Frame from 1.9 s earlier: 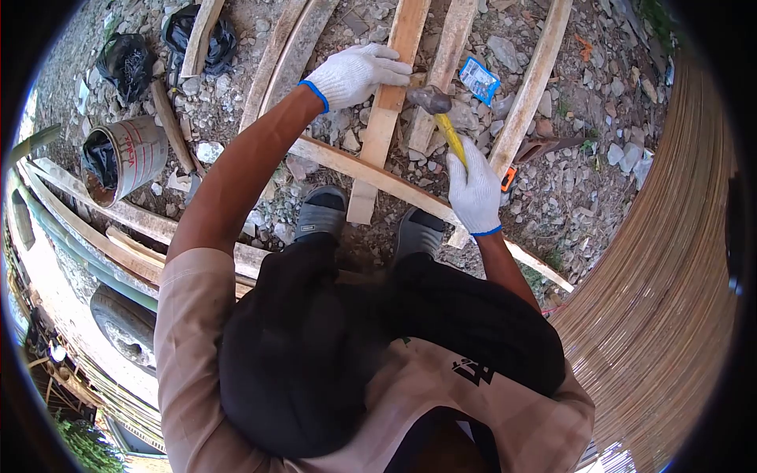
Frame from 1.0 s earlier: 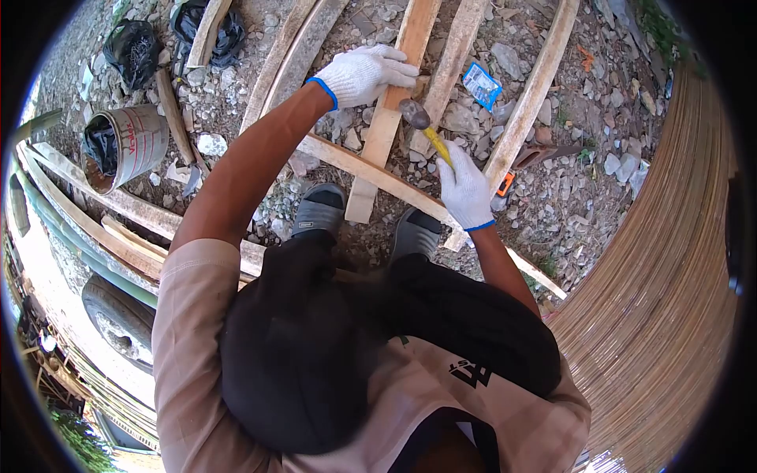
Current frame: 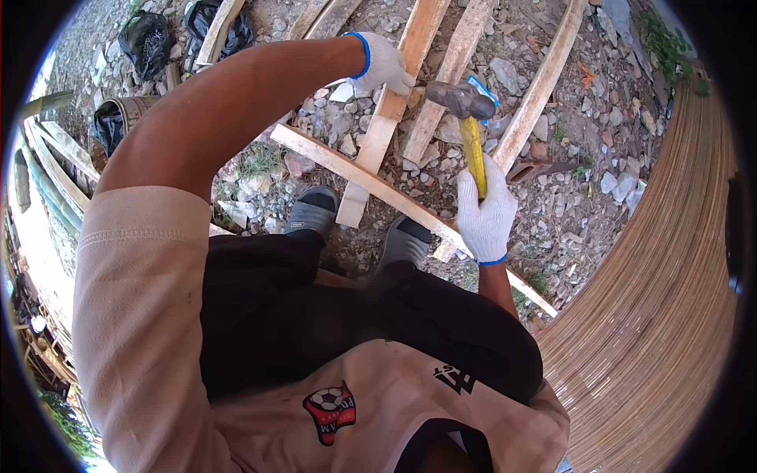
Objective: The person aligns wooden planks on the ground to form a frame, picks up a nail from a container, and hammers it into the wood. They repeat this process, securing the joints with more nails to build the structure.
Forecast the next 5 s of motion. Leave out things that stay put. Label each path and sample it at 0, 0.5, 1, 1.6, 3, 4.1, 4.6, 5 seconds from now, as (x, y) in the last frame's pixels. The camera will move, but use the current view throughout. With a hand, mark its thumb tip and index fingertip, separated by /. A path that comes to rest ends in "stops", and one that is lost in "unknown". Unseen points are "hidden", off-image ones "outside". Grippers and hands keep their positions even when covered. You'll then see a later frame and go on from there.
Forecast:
yellow-handled hammer: (472, 148) (442, 156) (453, 170) (443, 151) (432, 157) (442, 156) (462, 210) (470, 202)
orange-brown wooden plank: (427, 19) (429, 14) (433, 2) (429, 7) (428, 13) (433, 5) outside outside
left hand: (377, 78)/(409, 88) (375, 93)/(402, 91) (383, 95)/(407, 84) (385, 92)/(402, 78) (384, 89)/(409, 79) (385, 92)/(413, 80) (352, 27)/(351, 22) (180, 16)/(179, 16)
right hand: (466, 173)/(476, 155) (436, 176)/(444, 172) (454, 208)/(452, 212) (450, 188)/(443, 198) (443, 185)/(435, 198) (448, 187)/(437, 203) (462, 231)/(446, 243) (463, 248)/(474, 231)

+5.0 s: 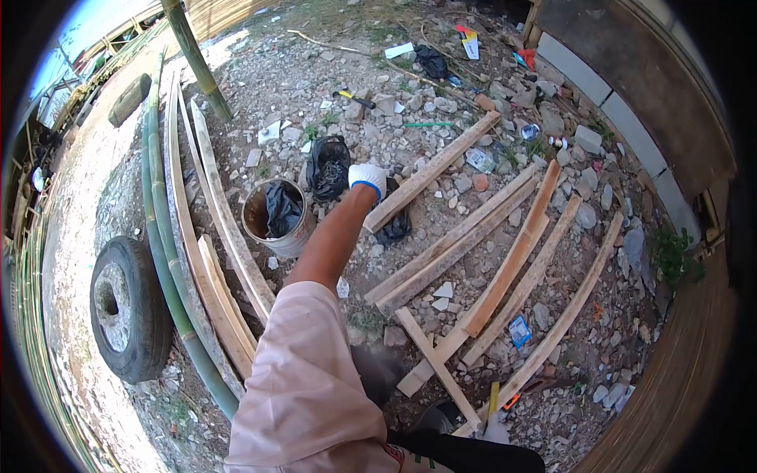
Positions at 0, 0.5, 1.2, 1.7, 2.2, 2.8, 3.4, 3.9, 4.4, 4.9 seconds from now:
yellow-handled hammer: (493, 399) (497, 394) (496, 398) (490, 398) (491, 399) (491, 398) (491, 398) (499, 381) (491, 384) (497, 377)
left hand: (381, 183)/(376, 179) (332, 178)/(330, 180) (326, 161)/(325, 166) (398, 117)/(399, 109) (568, 193)/(566, 189) (610, 247)/(610, 243) (464, 313)/(463, 308) (467, 322)/(468, 317) stops
right hand: (478, 430)/(489, 419) (503, 363)/(510, 360) (499, 376)/(502, 382) (483, 416)/(482, 420) (488, 412)/(476, 423) (490, 411)/(474, 425) (482, 412)/(475, 422) (488, 401)/(482, 407) (481, 404)/(474, 411) (486, 399)/(487, 403)

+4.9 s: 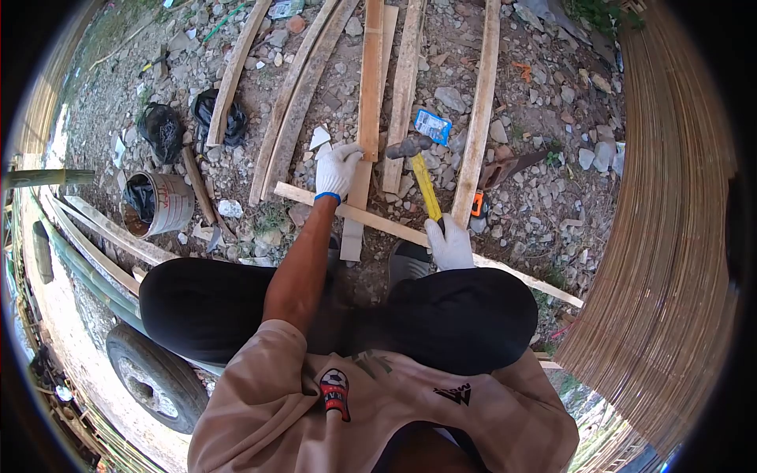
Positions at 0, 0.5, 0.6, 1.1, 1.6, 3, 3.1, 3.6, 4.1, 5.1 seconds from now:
yellow-handled hammer: (426, 189) (399, 177) (397, 177) (395, 175) (399, 173) (387, 177) (392, 175) stops
right hand: (428, 221)/(437, 224) (409, 205)/(422, 203) (408, 206)/(421, 205) (406, 203)/(419, 204) (407, 203)/(417, 203) (396, 209)/(407, 204) stops

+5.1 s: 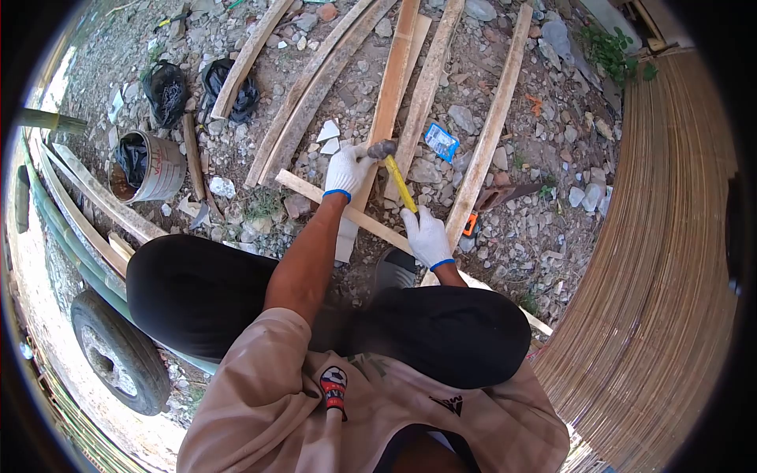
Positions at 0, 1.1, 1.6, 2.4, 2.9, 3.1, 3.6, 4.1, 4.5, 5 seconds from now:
yellow-handled hammer: (400, 184) (401, 185) (400, 187) (414, 191) (402, 189) (416, 190) (449, 201) (461, 204) stops
orange-brown wooden plank: (396, 70) (396, 70) (396, 70) (396, 70) (396, 70) (396, 70) (396, 70) (401, 51) (380, 27) outside
long pale wooden batten: (401, 242) (401, 242) (401, 242) (401, 242) (401, 242) (401, 242) (401, 242) (419, 253) (418, 247) (473, 213)
left hand: (372, 158)/(368, 157) (374, 158)/(369, 155) (374, 157)/(368, 156) (375, 157)/(372, 153) (377, 158)/(373, 154) (374, 158)/(370, 156) (362, 135)/(362, 128) (395, 140)/(370, 117) (343, 89)/(340, 96) (325, 42)/(321, 60)
right hand: (403, 214)/(412, 211) (406, 212)/(416, 213) (404, 214)/(413, 213) (409, 212)/(418, 209) (408, 212)/(418, 215) (418, 217)/(429, 222) (439, 230)/(452, 219) (384, 243)/(396, 228) (390, 241)/(399, 223) (453, 207)/(466, 186)

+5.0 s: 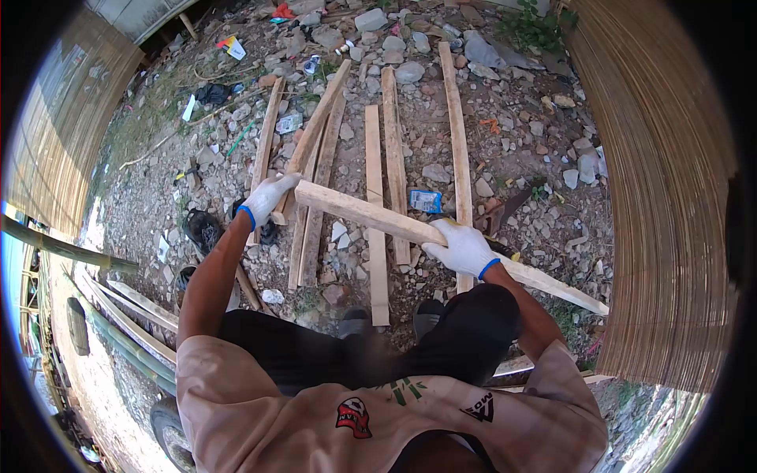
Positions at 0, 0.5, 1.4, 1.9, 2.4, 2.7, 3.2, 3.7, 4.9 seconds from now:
orange-brown wooden plank: (316, 124) (328, 144) (318, 203) (321, 203) (321, 198) (321, 197) (320, 200) stops
long pale wooden batten: (455, 244) (441, 279) (447, 295) (449, 302) (447, 306) (448, 303) stops
left hand: (296, 173)/(301, 185) (296, 228)/(298, 224) (307, 246)/(308, 254) (309, 247)/(309, 252) (302, 257)/(305, 253) (302, 258)/(304, 256) (297, 266)/(302, 265) (295, 278)/(301, 274) (310, 277)/(305, 274)
right hand: (427, 246)/(435, 226) (403, 283)/(412, 270) (403, 301)/(405, 283) stops

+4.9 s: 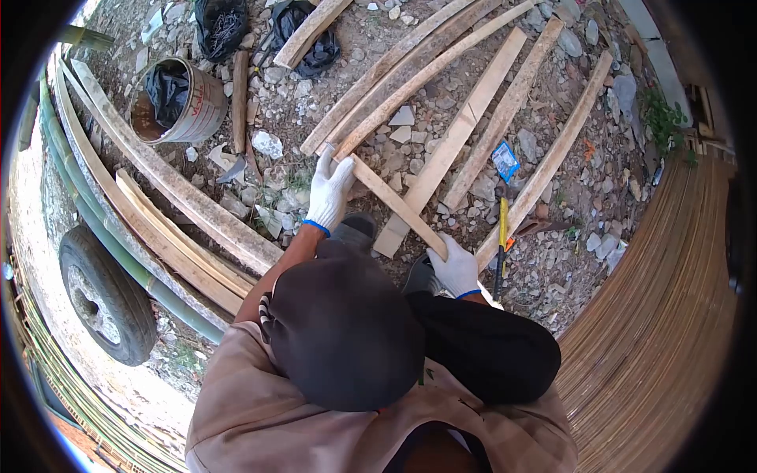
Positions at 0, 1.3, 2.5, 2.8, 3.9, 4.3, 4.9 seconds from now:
orange-brown wooden plank: (418, 82) (413, 82) (405, 83) (425, 76) (427, 19) (410, 30) (395, 61)
long pale wooden batten: (448, 257) (449, 255) (446, 253) (458, 262) (433, 245) (439, 218) (425, 221)
left hand: (347, 159)/(333, 145) (348, 156)/(342, 150) (346, 154)/(341, 150) (342, 168)/(335, 155) (290, 99)/(276, 77) (267, 111)/(253, 108) (277, 139)/(285, 133)
right hand: (429, 251)/(441, 235) (431, 252)/(440, 231) (430, 253)/(438, 231) (431, 256)/(441, 237) (406, 231)/(417, 222) (416, 215)/(425, 201) (418, 233)/(428, 209)

